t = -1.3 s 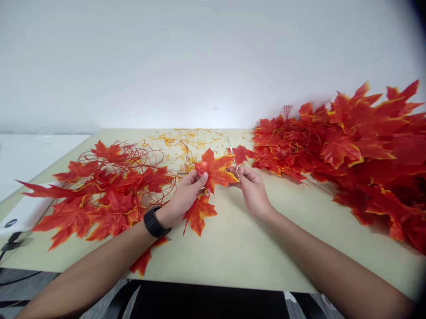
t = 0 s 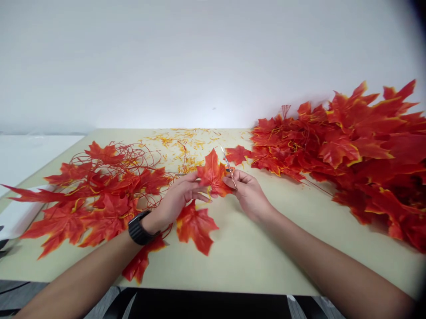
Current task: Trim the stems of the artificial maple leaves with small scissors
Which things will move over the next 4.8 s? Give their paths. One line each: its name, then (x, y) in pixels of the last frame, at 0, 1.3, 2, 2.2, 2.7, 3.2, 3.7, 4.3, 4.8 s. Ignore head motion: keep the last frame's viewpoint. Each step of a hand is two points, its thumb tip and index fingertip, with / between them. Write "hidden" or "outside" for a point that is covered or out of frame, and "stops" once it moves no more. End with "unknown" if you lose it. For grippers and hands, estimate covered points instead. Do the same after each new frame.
small metal scissors: (230, 170) (236, 165) (221, 175) (221, 180) stops
red artificial maple leaf sprig: (213, 175) (206, 183) (200, 183) stops
left hand: (204, 184)/(203, 183) (203, 177)/(200, 180) (198, 172)/(195, 175) (197, 170)/(190, 173) (198, 174)/(191, 174) (198, 174)/(191, 172) (198, 172)/(190, 171) (203, 176)/(201, 177) (204, 178)/(202, 177)
right hand: (223, 179)/(238, 186) (229, 170)/(234, 176) (220, 185)/(238, 188) (223, 189)/(238, 190) stops

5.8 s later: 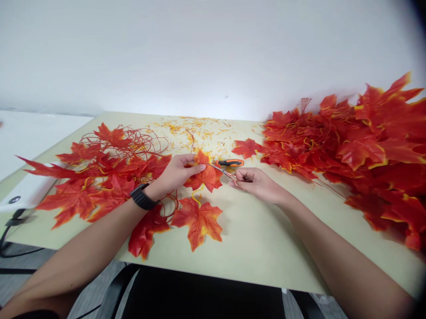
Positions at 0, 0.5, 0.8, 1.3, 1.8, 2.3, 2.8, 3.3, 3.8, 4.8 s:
small metal scissors: (228, 175) (228, 174) (228, 175) (228, 174) (228, 175) (228, 176) (229, 176) (225, 175) (222, 177) (220, 179)
right hand: (229, 184)/(249, 182) (230, 183)/(248, 182) (230, 184)/(249, 182) (229, 183)/(248, 182) (229, 183)/(248, 182) (228, 185)/(248, 182) (228, 183)/(248, 182) (227, 181)/(244, 184) (225, 182)/(240, 186) (220, 184)/(236, 189)

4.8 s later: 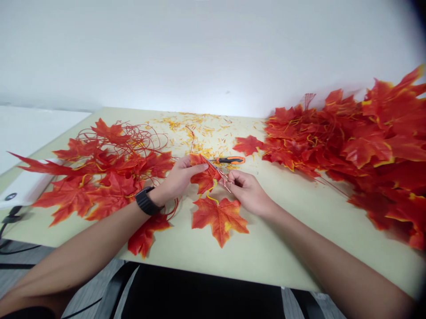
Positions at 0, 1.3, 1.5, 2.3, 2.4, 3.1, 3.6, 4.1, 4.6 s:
left hand: (212, 166)/(207, 169) (213, 164)/(208, 170) (212, 162)/(208, 171) (208, 157)/(193, 172) (207, 157)/(193, 171) (209, 160)/(200, 172) (210, 162)/(203, 172) (210, 162)/(206, 171) (212, 165)/(204, 175)

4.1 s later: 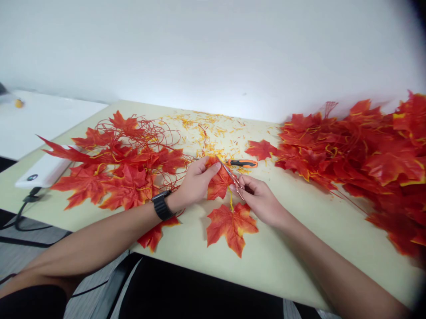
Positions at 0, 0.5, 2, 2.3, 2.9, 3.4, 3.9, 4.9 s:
small metal scissors: (234, 179) (234, 181) (247, 175) (245, 174) (235, 178) stops
left hand: (225, 163)/(219, 172) (227, 166)/(217, 175) (223, 163)/(216, 174) (222, 162)/(216, 172) (219, 160)/(212, 171) (223, 166)/(212, 178) (224, 167)/(218, 178) (227, 169)/(220, 178)
right hand: (231, 185)/(246, 192) (228, 187)/(246, 194) (239, 173)/(254, 185) (240, 180)/(257, 190) (232, 186)/(250, 194) stops

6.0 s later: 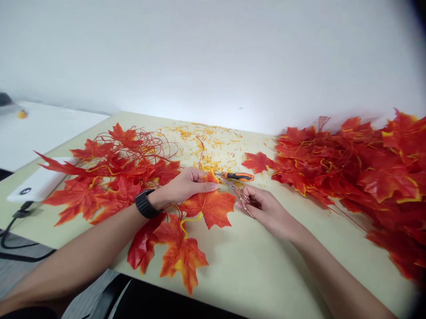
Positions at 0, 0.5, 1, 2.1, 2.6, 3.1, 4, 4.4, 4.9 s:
small metal scissors: (238, 192) (243, 186) (243, 183) (234, 192) stops
red artificial maple leaf sprig: (210, 203) (214, 199) (219, 193) (212, 200) stops
left hand: (220, 186)/(209, 194) (222, 185)/(203, 191) (219, 178)/(206, 187) (221, 182)/(214, 191) (221, 185)/(218, 193) stops
right hand: (236, 203)/(253, 206) (240, 193)/(257, 200) (240, 192)/(254, 198) (232, 201)/(248, 206) stops

